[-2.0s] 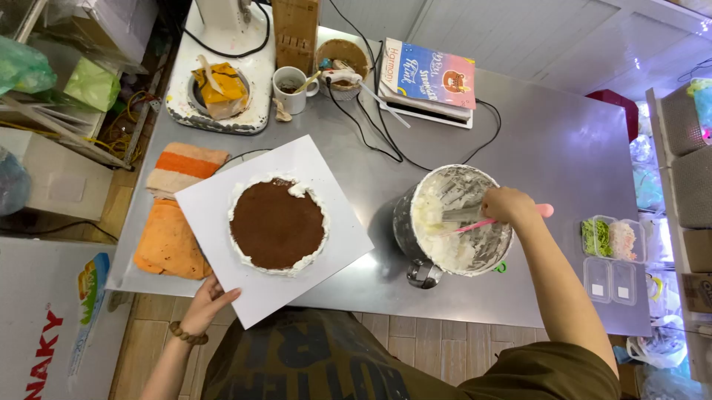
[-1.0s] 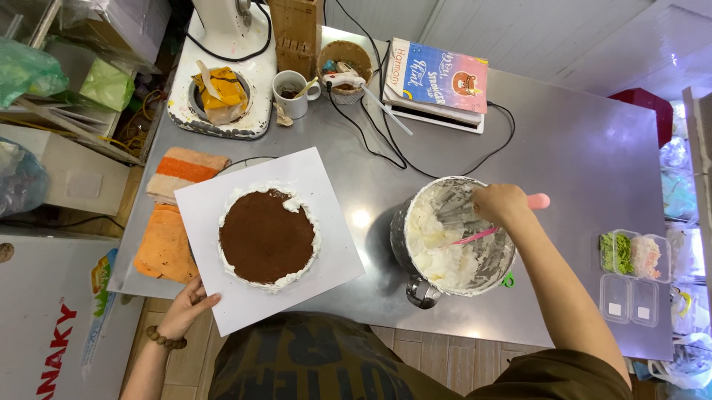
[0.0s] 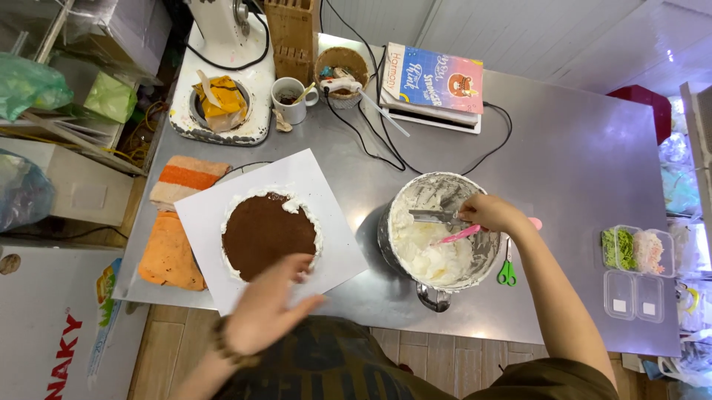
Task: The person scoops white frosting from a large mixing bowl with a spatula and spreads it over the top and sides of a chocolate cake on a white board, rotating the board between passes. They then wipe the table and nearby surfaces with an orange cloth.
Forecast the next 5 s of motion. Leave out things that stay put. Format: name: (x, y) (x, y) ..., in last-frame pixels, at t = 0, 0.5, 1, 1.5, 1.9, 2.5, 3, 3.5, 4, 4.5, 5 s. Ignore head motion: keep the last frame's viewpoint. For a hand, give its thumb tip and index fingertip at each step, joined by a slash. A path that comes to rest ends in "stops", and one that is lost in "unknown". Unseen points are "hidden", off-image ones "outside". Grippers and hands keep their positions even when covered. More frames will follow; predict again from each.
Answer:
chocolate cake on white square board: (270, 236) (270, 236) (270, 236) (299, 228) (290, 226) (267, 231) stops
metal icing spatula with pink handle: (467, 219) (507, 212) (348, 248) (313, 272) (425, 247) (481, 379) (585, 270) (557, 252) (527, 311) (444, 282) (332, 248)
large metal mixing bowl: (441, 233) (441, 233) (441, 233) (441, 233) (441, 233) (440, 234) (466, 250) (465, 247) (469, 247) (479, 217) (479, 217)
left hand: (322, 297)/(307, 257) (325, 293)/(321, 261) (182, 237)/(161, 222) (226, 246)/(220, 230) (215, 247)/(205, 226) (389, 273)/(372, 217) (419, 304)/(404, 254) (430, 290)/(437, 295) (414, 269)/(436, 279) (414, 266)/(426, 273) (300, 317)/(304, 309)
right hand: (460, 216)/(465, 218) (521, 216)/(519, 219) (370, 283)/(360, 256) (336, 287)/(327, 270) (414, 288)/(420, 268) outside (606, 278)/(607, 283) (573, 256)/(575, 261) (527, 309)/(526, 309) (464, 322)/(454, 289) (353, 260)/(339, 250)

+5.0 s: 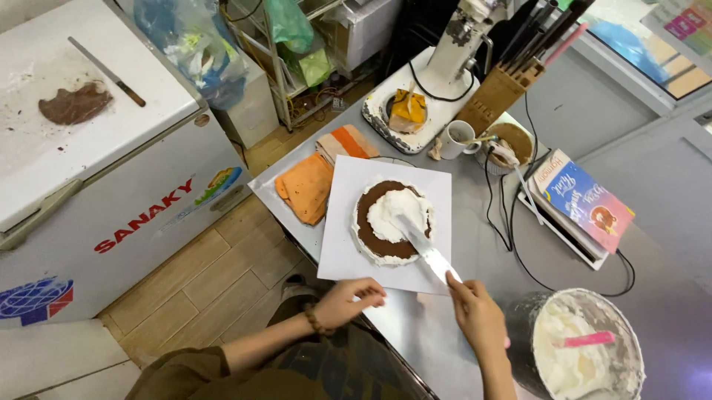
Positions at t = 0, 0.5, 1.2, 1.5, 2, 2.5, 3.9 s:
chocolate cake on white square board: (389, 223) (410, 225) (406, 227) (407, 226) (407, 227) (406, 229) (390, 227)
metal icing spatula with pink handle: (443, 270) (427, 260) (447, 257) (441, 245) (444, 231) (441, 249) outside
left hand: (380, 299)/(383, 297) (358, 231)/(354, 222) (351, 218)/(355, 212) (352, 217)/(355, 210) (353, 212)/(356, 209) (353, 207)/(356, 204) (339, 208)/(345, 207)
right hand: (452, 292)/(448, 275) (428, 293)/(431, 276) (453, 284)/(453, 265) (442, 267)/(442, 249) (446, 252)/(449, 236) (445, 280)/(447, 262) outside

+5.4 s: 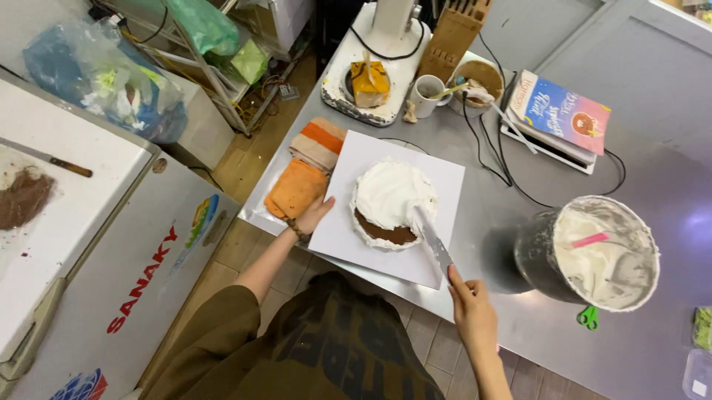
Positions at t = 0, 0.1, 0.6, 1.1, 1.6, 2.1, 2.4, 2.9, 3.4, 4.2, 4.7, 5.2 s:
chocolate cake on white square board: (392, 207) (393, 205) (395, 200) (395, 203) (394, 201) (400, 197) (403, 192) (404, 191) (401, 186) (387, 180) (382, 188) (399, 198)
metal icing spatula with pink handle: (445, 261) (417, 271) (456, 253) (449, 243) (415, 255) (460, 259) (442, 258) (432, 255) (459, 247) (421, 233) (426, 247) (419, 258)
left hand: (332, 198)/(339, 194) (334, 196)/(341, 194) (336, 200)/(340, 194) (336, 202)/(339, 197) (334, 202)/(339, 197) (333, 222)/(348, 227) (294, 203)/(331, 213) (294, 188)/(325, 195) (305, 208)/(341, 226) (294, 201)/(333, 210) (283, 193)/(326, 206) (287, 186)/(331, 197)
right hand: (446, 293)/(444, 271) (429, 295)/(428, 274) (458, 279)/(463, 262) (446, 268)/(448, 256) (426, 279)/(428, 268) (457, 281)/(463, 269) (440, 280)/(447, 267) (441, 280)/(445, 268) (460, 271)/(468, 260) (423, 257)/(429, 247) (421, 268)/(428, 256) (423, 279)/(431, 266)

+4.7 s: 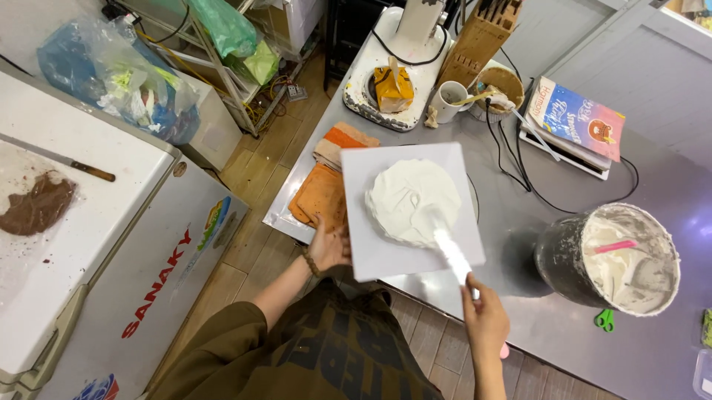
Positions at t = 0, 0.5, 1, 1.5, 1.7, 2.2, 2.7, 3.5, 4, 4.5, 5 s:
chocolate cake on white square board: (413, 207) (429, 217) (430, 202) (414, 204) (417, 211) (432, 209) (423, 198) (419, 212) (415, 214) (412, 216) (400, 214)
metal icing spatula with pink handle: (462, 270) (455, 281) (450, 262) (438, 264) (439, 268) (450, 271) (446, 255) (410, 269) (614, 319) (594, 372) outside
left hand: (314, 210)/(353, 222) (317, 202)/(359, 212) (333, 209)/(365, 231) (342, 220)/(380, 238) (311, 198)/(348, 205) (316, 199)/(349, 210) (304, 200)/(345, 195) (334, 223)/(373, 235) (328, 219)/(365, 234) (335, 224)/(366, 239) (328, 240)/(360, 245)
right hand: (457, 292)/(464, 279) (460, 303)/(467, 290) (451, 284)/(457, 271) (440, 286)/(447, 272) (441, 293)/(446, 279) (450, 295)/(457, 281) (444, 279)/(452, 266) (426, 291)/(426, 276) (588, 328)/(607, 326) (574, 389)/(578, 383) outside

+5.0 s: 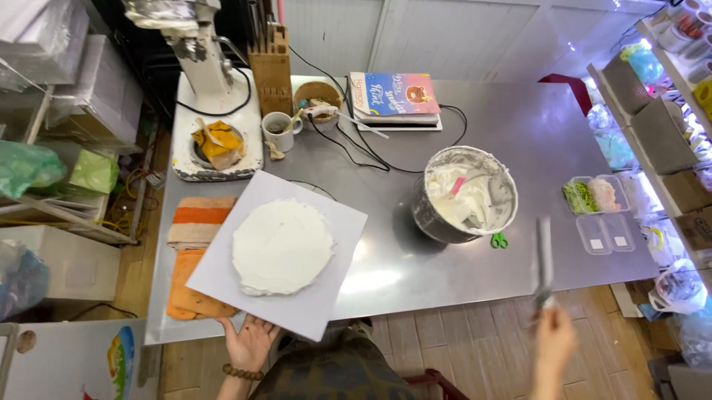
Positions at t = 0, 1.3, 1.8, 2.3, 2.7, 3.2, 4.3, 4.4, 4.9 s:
chocolate cake on white square board: (280, 250) (278, 245) (284, 233) (280, 236) (281, 241) (283, 242) (279, 229) stops
metal icing spatula with pink handle: (543, 289) (430, 186) (250, 268) (218, 260) (237, 263) (245, 253) (235, 240) (252, 250) (210, 233)
left hand: (216, 318)/(261, 299) (273, 313)/(272, 299) (233, 292)/(233, 280) (244, 301)/(244, 289) (283, 314)/(281, 304) (282, 315)/(280, 303) (289, 299)/(281, 284) (284, 299)/(276, 283) (297, 302)/(287, 286)
right hand: (547, 309)/(541, 309) (482, 193)/(451, 181) (257, 262)/(259, 260) (224, 259)/(224, 259) (238, 258)/(241, 254) (249, 254)/(255, 252) (237, 241)/(241, 240) (254, 242)/(261, 239) (211, 231)/(220, 230)

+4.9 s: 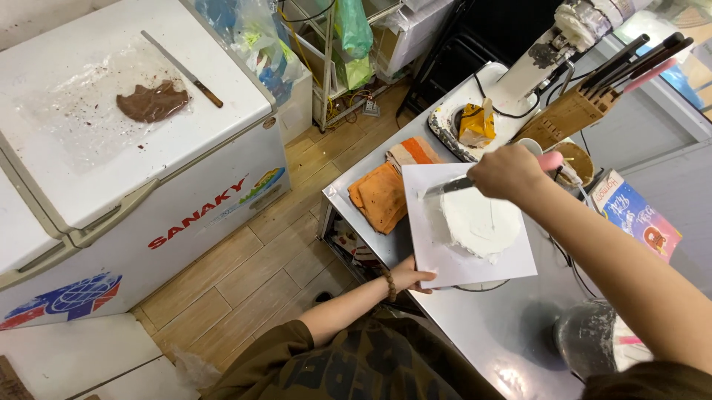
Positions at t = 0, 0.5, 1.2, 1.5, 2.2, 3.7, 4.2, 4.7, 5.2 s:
chocolate cake on white square board: (475, 220) (472, 216) (474, 218) (476, 219) (480, 227) (464, 246) (495, 241) (496, 236) (496, 230)
metal icing spatula with pink handle: (478, 179) (470, 191) (483, 203) (488, 208) (506, 185) outside (568, 256) (508, 204) (506, 196)
left hand: (434, 276)/(432, 258) (426, 268)/(426, 249) (412, 229)/(409, 225) (402, 200)/(403, 196) (425, 251)/(415, 242) (409, 221)/(401, 218) (424, 253)/(418, 222) (426, 253)/(421, 221) (436, 271)/(427, 237)
right hand: (483, 179)/(484, 184) (484, 198)/(486, 200) (492, 212)/(497, 214) (495, 213)/(497, 216) (507, 190)/(507, 188) outside (581, 268)/(555, 252) (514, 212)/(512, 216) (514, 197)/(514, 200)

